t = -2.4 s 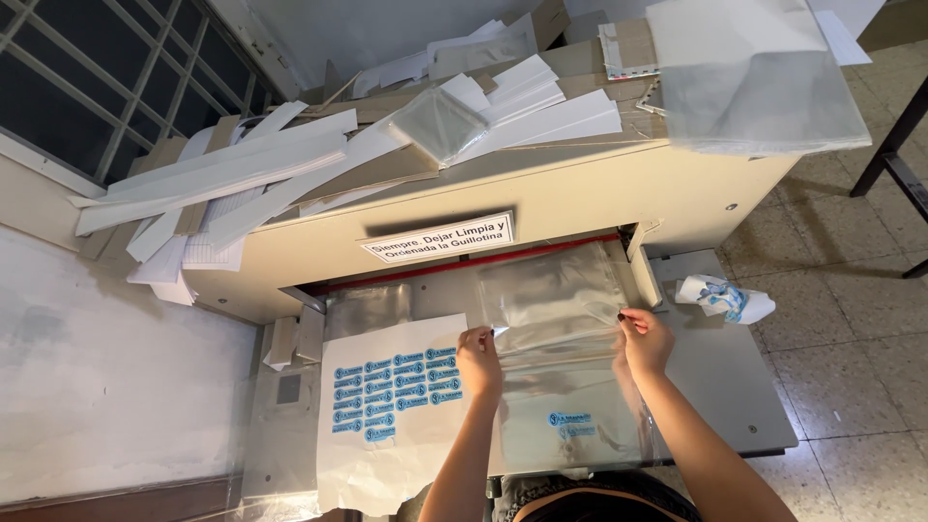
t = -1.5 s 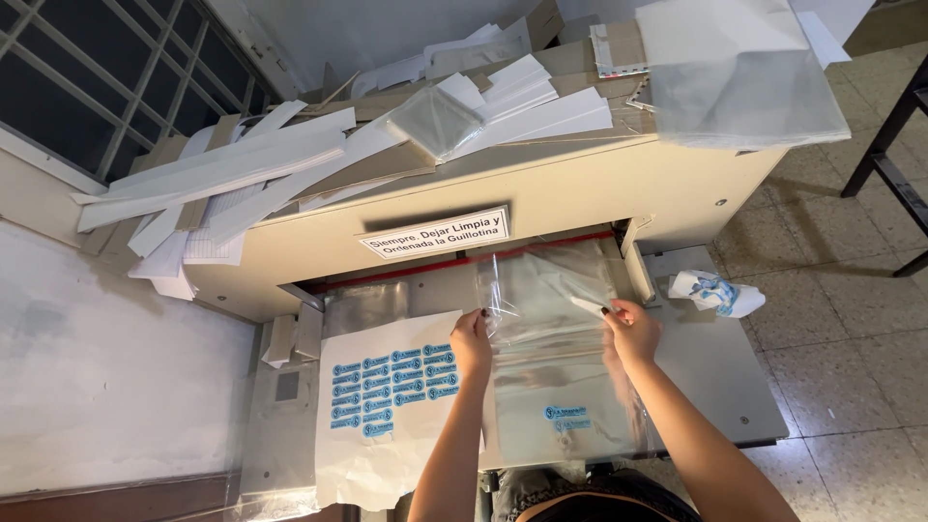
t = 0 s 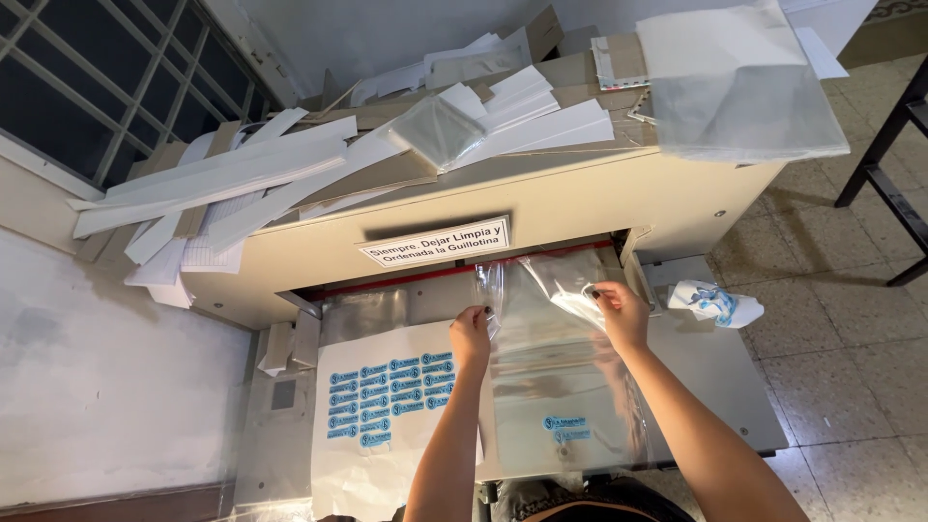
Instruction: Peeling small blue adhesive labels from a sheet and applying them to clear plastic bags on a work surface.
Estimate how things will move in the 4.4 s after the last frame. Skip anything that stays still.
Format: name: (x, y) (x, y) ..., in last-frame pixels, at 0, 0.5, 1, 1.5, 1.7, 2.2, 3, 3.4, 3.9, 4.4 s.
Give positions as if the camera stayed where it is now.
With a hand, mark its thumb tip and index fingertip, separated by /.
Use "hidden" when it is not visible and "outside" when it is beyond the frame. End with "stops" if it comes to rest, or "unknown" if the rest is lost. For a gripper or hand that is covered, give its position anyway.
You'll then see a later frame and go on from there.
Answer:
clear plastic bag: (545, 302) (546, 311) (564, 386) (567, 419) (570, 423) (569, 423) (572, 423) (574, 418) (574, 418) (569, 412)
left hand: (483, 313)/(487, 311) (484, 324)/(482, 320) (494, 382)/(499, 383) (485, 428)/(495, 434) (507, 446)/(508, 433) (591, 479)/(589, 441) (610, 488)/(580, 433) (567, 453)/(527, 418) (545, 448)/(516, 419) (472, 420)/(434, 407)
right hand: (591, 292)/(593, 285) (608, 306)/(609, 300) (633, 353)/(631, 344) (652, 417)/(645, 415) (653, 424)/(647, 423) (655, 429)/(650, 431) (613, 405)/(612, 362) (613, 407)/(616, 361) (603, 407)/(612, 365) (561, 416)/(547, 393)

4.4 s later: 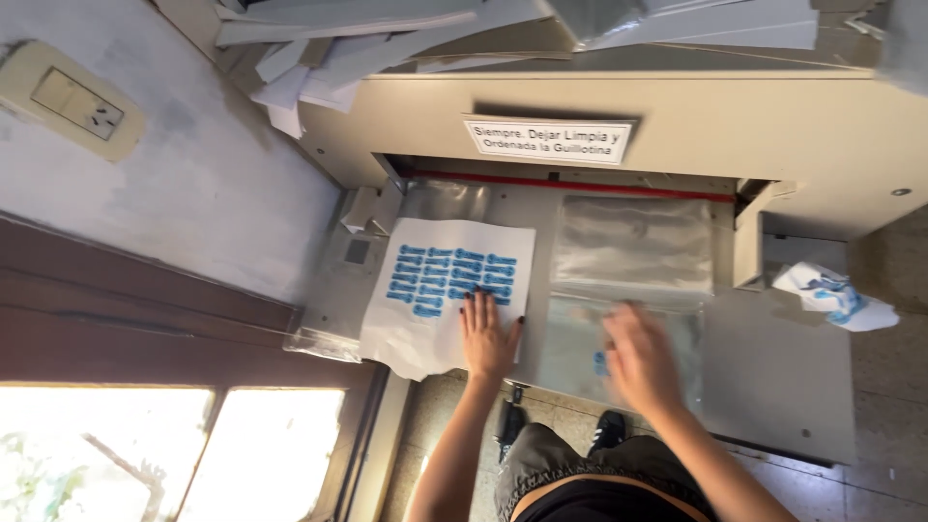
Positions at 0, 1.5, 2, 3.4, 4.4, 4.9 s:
small blue adhesive label: (497, 300) (550, 367) (647, 406) (627, 358) (626, 360) (631, 369)
left hand: (522, 320)/(490, 297) (554, 383)/(554, 359) (627, 414)/(653, 401) (612, 357)/(603, 339) (605, 356)/(601, 339) (612, 362)/(603, 342)
right hand: (613, 344)/(607, 318) (554, 382)/(558, 369) (649, 416)/(645, 408) (639, 367)/(644, 353) (636, 366)/(639, 353) (666, 363)/(669, 358)

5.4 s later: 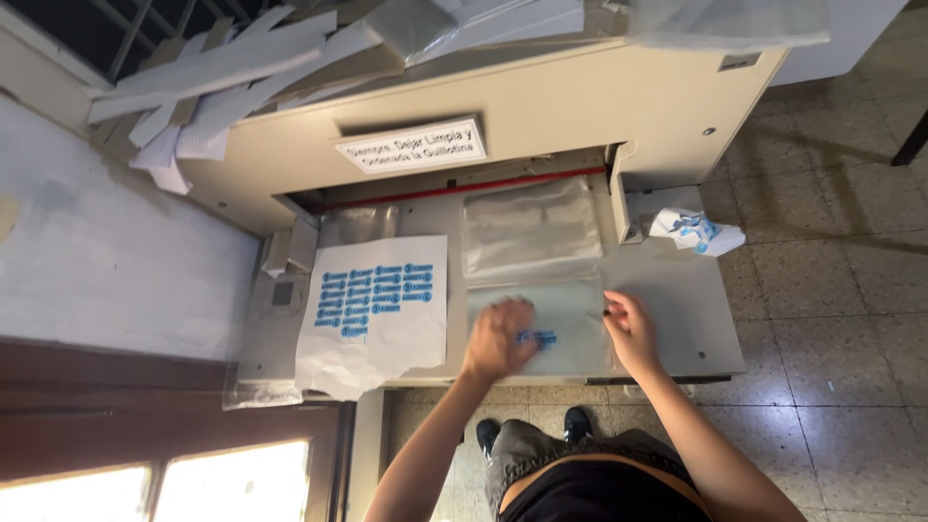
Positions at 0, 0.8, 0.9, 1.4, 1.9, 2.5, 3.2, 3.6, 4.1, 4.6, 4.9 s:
clear plastic bag: hidden (537, 241) (538, 240) (535, 324) (538, 332) stops
left hand: (540, 341)/(533, 307) (482, 269)/(484, 261) (478, 271)/(486, 264) (480, 308)/(443, 273) (466, 351)/(473, 351) (553, 325)/(545, 296) (570, 340)/(556, 307) (574, 383)/(563, 345) (422, 347)/(413, 333) (401, 322)/(380, 310) (396, 323)/(384, 312)
right hand: (605, 312)/(606, 293) (574, 254)/(575, 243) (574, 255)/(575, 244) (586, 305)/(582, 294) (604, 347)/(591, 344) (604, 365)/(587, 354) (607, 386)/(587, 356) (612, 391)/(592, 363) (510, 371)/(490, 357) (410, 377)/(404, 351) (406, 375)/(402, 351)

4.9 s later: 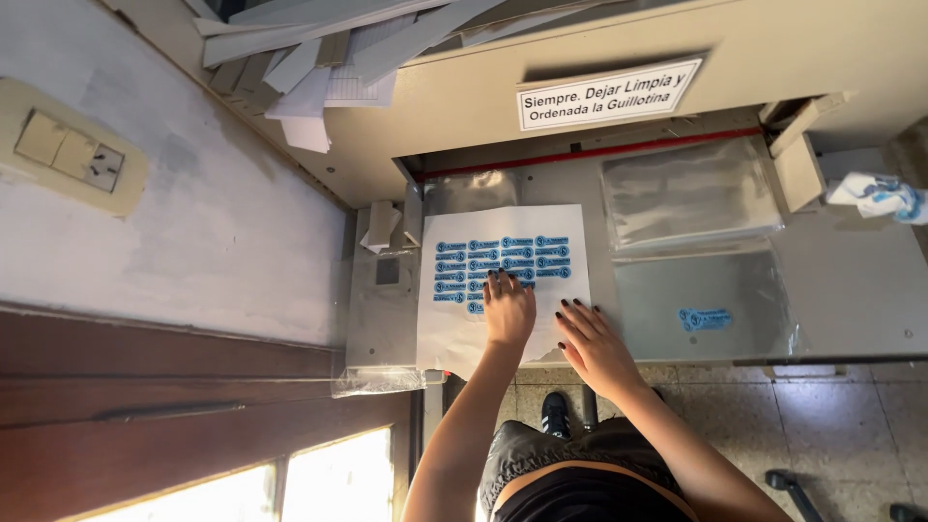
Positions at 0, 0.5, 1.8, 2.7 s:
left hand: (530, 289)/(514, 277) (523, 300)/(527, 272) (553, 294)/(559, 266) (543, 287)/(531, 259)
right hand: (560, 344)/(553, 318) (565, 294)/(569, 273) (576, 295)/(568, 277) (574, 296)/(565, 274)

